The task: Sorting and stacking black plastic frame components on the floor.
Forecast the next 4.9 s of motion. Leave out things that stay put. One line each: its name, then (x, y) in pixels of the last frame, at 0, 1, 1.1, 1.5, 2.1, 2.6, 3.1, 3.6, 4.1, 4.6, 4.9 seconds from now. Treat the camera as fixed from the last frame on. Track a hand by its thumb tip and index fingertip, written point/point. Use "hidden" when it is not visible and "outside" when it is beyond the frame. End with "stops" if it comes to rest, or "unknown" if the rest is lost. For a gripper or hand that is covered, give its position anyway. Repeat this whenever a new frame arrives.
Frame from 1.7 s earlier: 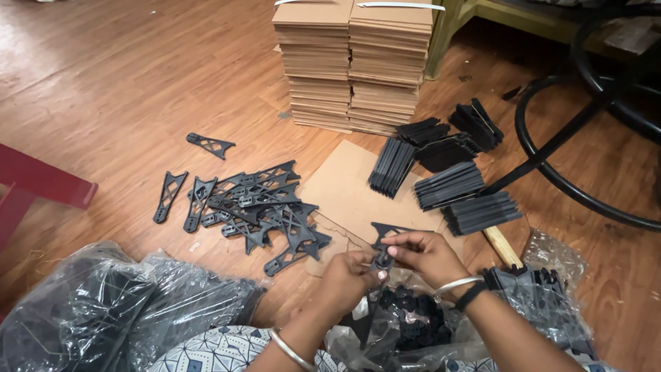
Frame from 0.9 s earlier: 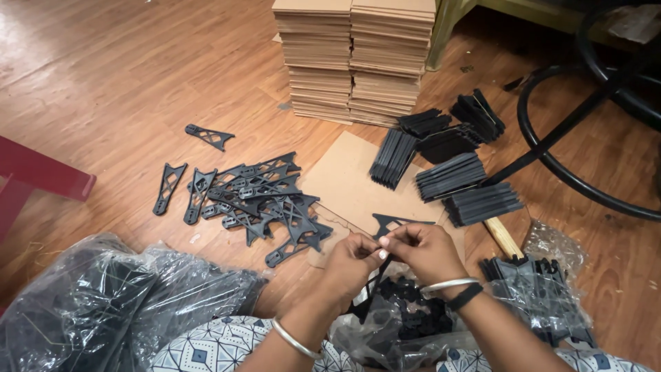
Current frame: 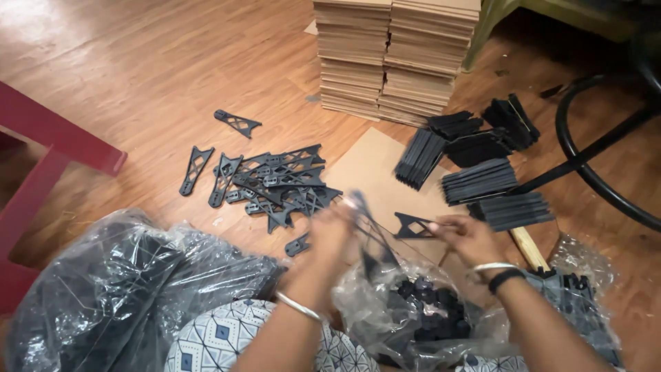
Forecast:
black plastic lattice frame: (370, 236) (149, 195) stops
black plastic lattice frame: (418, 227) (353, 241) (349, 243) (372, 261) (398, 271) (378, 280) (386, 278) (388, 278) (390, 275) (291, 182) (292, 178)
bundle of black plastic frames: (512, 211) (512, 211) (512, 211) (512, 211) (512, 211) (512, 211) (512, 211) (512, 211) (512, 211) (481, 209) (400, 234)
small black plastic clip: (356, 200) (163, 210) stops
small black plastic clip: hidden hidden hidden (423, 245) (406, 223) (398, 237) (394, 237) (392, 233) (395, 232) (312, 197) (265, 178)
left hand: (346, 206)/(351, 219) (360, 207)/(362, 199) (360, 206)/(363, 200) (383, 224)/(390, 219) (402, 240)/(414, 239) (403, 244)/(397, 244) (397, 242)/(391, 247) (393, 238)/(392, 242) (389, 235)/(387, 242) (343, 190)/(332, 195) (369, 193)/(421, 224)
right hand: (432, 230)/(434, 227) (420, 301)/(412, 286) (420, 298)/(409, 284) (435, 244)/(426, 235) (422, 221)/(420, 209) (414, 234)/(406, 225) (405, 237)/(403, 232) (402, 241)/(397, 245) (406, 241)/(405, 241) (483, 223)/(480, 188) (412, 268)/(413, 220)

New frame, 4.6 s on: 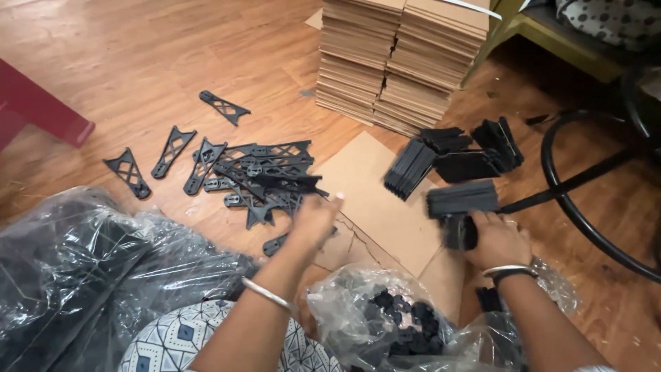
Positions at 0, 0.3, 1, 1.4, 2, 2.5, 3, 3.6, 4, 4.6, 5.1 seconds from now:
bundle of black plastic frames: (470, 230) (393, 248) (402, 249) (423, 251) (417, 284) (429, 291) (386, 247) (383, 228) (418, 244) (446, 231) (417, 248)
small black plastic clip: (306, 201) (258, 175) stops
thin yellow rubber band: hidden (392, 237) (415, 244) (439, 254) (439, 261) (426, 263) (404, 294) hidden hidden hidden hidden
left hand: (339, 197)/(326, 200) (371, 204)/(419, 241) (408, 259)/(398, 221) (418, 291)/(405, 237) (409, 324)/(403, 278) (415, 339)/(418, 280) (383, 249)/(381, 241) (366, 230)/(365, 221) (383, 246)/(385, 230) (391, 249)/(362, 234) (393, 257)/(366, 242)
right hand: (473, 245)/(474, 210) (406, 285)/(414, 236) (437, 260)/(430, 259) (441, 255)/(446, 259) (446, 257)/(451, 242) (439, 253)/(438, 247) (419, 282)/(417, 282) (473, 267)/(472, 265) (472, 261)/(487, 230) (424, 252)/(441, 241) (421, 252)/(438, 245)

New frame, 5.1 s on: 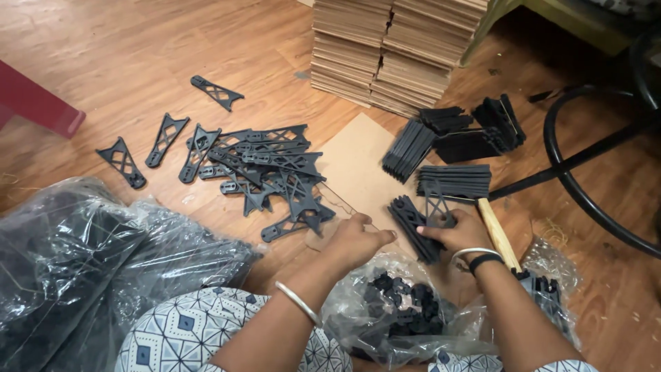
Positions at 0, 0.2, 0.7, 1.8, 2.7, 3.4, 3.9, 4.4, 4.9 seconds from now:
bundle of black plastic frames: (416, 228) (399, 226) stops
black plastic lattice frame: (438, 210) (440, 207) (381, 212) (399, 259) (404, 275) (400, 288) (393, 287) (392, 285) (298, 177)
small black plastic clip: hidden hidden hidden (467, 236) (420, 228) (411, 238) (409, 240) (400, 248) (275, 173)
left hand: (392, 237)/(365, 222) (392, 232)/(365, 220) (373, 191)/(379, 196) (415, 238)/(419, 231) (420, 241)/(419, 241) (416, 250)/(406, 248) (407, 249)/(402, 250) (400, 246)/(394, 246) (324, 179)/(300, 188)
right hand: (421, 231)/(438, 223) (435, 225)/(450, 211) (384, 255)/(385, 232) (480, 241)/(466, 227) (434, 231)/(426, 222) (421, 240)/(420, 233) (417, 245)/(417, 236) (404, 251)/(410, 254) (409, 240)/(419, 236)

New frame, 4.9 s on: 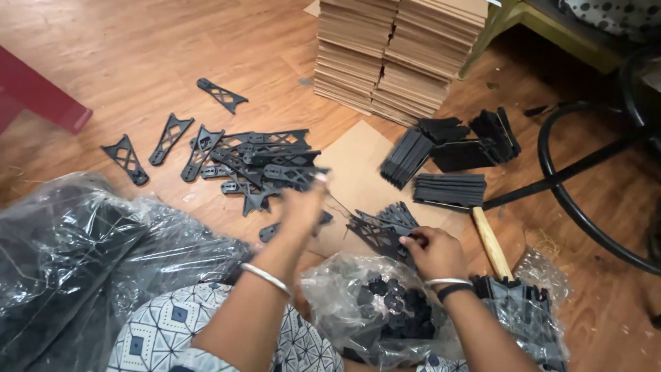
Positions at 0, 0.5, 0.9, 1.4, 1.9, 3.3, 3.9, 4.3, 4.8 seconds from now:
black plastic lattice frame: (295, 176) (289, 160) stops
black plastic lattice frame: (380, 234) (336, 217) (352, 233) (353, 266) (350, 279) (372, 266) stops
small black plastic clip: hidden hidden hidden (409, 234) (403, 229) (400, 225) (396, 221) stops
left hand: (321, 179)/(298, 187) (338, 172)/(341, 174) (348, 175)/(375, 194) (370, 210)/(376, 232) (371, 225)/(373, 236) (399, 241)/(398, 242) (395, 223)/(392, 226) (396, 230)/(383, 227) (399, 234)/(393, 240)
right hand: (403, 240)/(414, 236) (375, 278)/(376, 268) (387, 285)/(391, 283) (415, 234)/(417, 221) (417, 225)/(406, 220) (413, 216)/(406, 207) (401, 220)/(399, 212) (401, 225)/(401, 218) (405, 223)/(405, 212)

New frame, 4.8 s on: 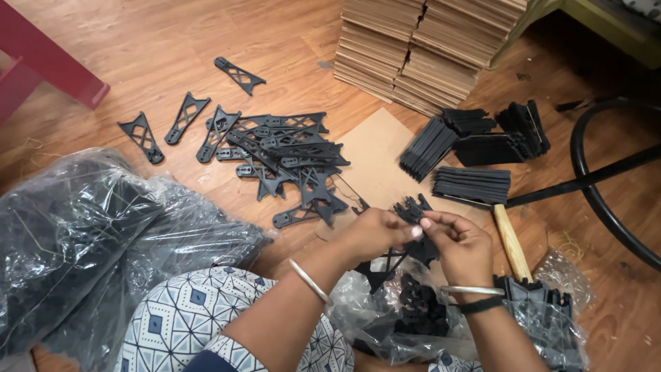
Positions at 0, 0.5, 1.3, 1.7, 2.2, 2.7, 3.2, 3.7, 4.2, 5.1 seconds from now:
black plastic lattice frame: (386, 262) (396, 251) (397, 265) (395, 272) (310, 148) stops
black plastic lattice frame: hidden hidden hidden hidden (377, 226) (383, 238) (344, 220) (372, 215) (385, 215) (405, 260)
small black plastic clip: (416, 221) (416, 213) (402, 215) (401, 226) hidden hidden hidden hidden hidden hidden
small black plastic clip: hidden hidden hidden hidden hidden hidden hidden (388, 263) (410, 231) (430, 216)
left hand: (419, 234)/(411, 240) (410, 221)/(414, 224) (411, 219)/(404, 212) (407, 231)/(398, 240) (311, 141)/(272, 147) (377, 197)/(358, 199) (356, 177)/(348, 162) (356, 165)/(352, 147) (373, 174)/(347, 170) (416, 235)/(422, 207)
right hand: (426, 224)/(426, 213) (422, 226)/(419, 219) (412, 231)/(405, 226) (409, 240)/(411, 239) (407, 247)/(418, 234) (410, 232)/(413, 230) (389, 260)/(387, 257) (396, 268)/(395, 265) (404, 231)/(408, 226) (444, 219)/(433, 216)

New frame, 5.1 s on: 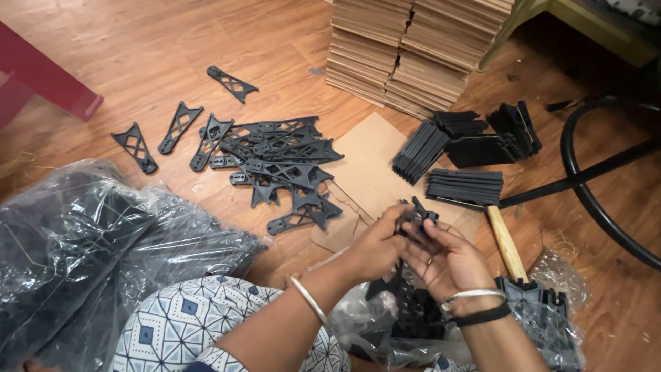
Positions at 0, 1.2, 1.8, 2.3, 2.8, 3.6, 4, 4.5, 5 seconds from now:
black plastic lattice frame: (396, 263) (396, 270) (388, 269) (393, 262) (390, 267) (287, 160) stops
black plastic lattice frame: hidden hidden hidden hidden hidden (400, 249) (367, 254) (407, 266) (402, 242)
small black plastic clip: (418, 219) (412, 225) (415, 220) (407, 211) (403, 225) (260, 150) stops
left hand: (407, 238)/(412, 210) (418, 247)/(421, 237) (414, 230)/(412, 230) (400, 215)/(404, 217) (400, 222)/(396, 225) (350, 182)/(325, 188) (377, 188)/(387, 191) (428, 275)/(399, 257) (407, 225)/(417, 206)
right hand: (433, 221)/(422, 219) (431, 221)/(420, 209) (426, 224)/(421, 212) (421, 224)/(411, 221) (408, 232)/(410, 230) (406, 258)/(418, 253) (388, 268)/(389, 263) (399, 288)/(403, 284) (456, 224)/(453, 209)

